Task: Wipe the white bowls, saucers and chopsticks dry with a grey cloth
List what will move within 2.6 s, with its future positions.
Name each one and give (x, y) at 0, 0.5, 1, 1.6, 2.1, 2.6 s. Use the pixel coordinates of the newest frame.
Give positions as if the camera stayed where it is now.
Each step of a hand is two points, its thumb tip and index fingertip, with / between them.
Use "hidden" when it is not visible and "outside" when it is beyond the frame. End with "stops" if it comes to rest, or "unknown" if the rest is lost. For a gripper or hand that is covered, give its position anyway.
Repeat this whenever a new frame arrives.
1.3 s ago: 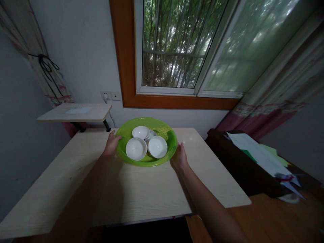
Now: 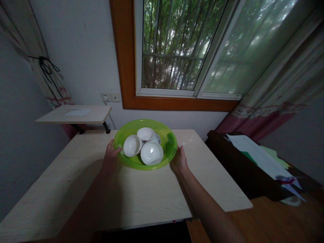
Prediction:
left hand: (123, 147)/(115, 138) (121, 144)/(118, 133) (122, 141)/(122, 132) (122, 146)/(120, 136) (122, 141)/(121, 133) (120, 146)/(117, 137)

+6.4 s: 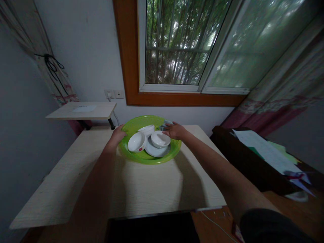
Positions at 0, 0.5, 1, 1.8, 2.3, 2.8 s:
grey cloth: (166, 126) (170, 128) (166, 127) (170, 148) (172, 139) (173, 131)
right hand: (163, 133)/(163, 132) (165, 134)/(171, 135) (164, 132)/(165, 132) (169, 143)/(178, 148) unknown

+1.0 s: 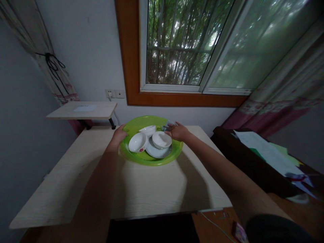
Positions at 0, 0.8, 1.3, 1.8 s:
grey cloth: (167, 128) (171, 149) (173, 140) (175, 132)
right hand: (166, 133)/(166, 132) (171, 143)/(179, 149) unknown

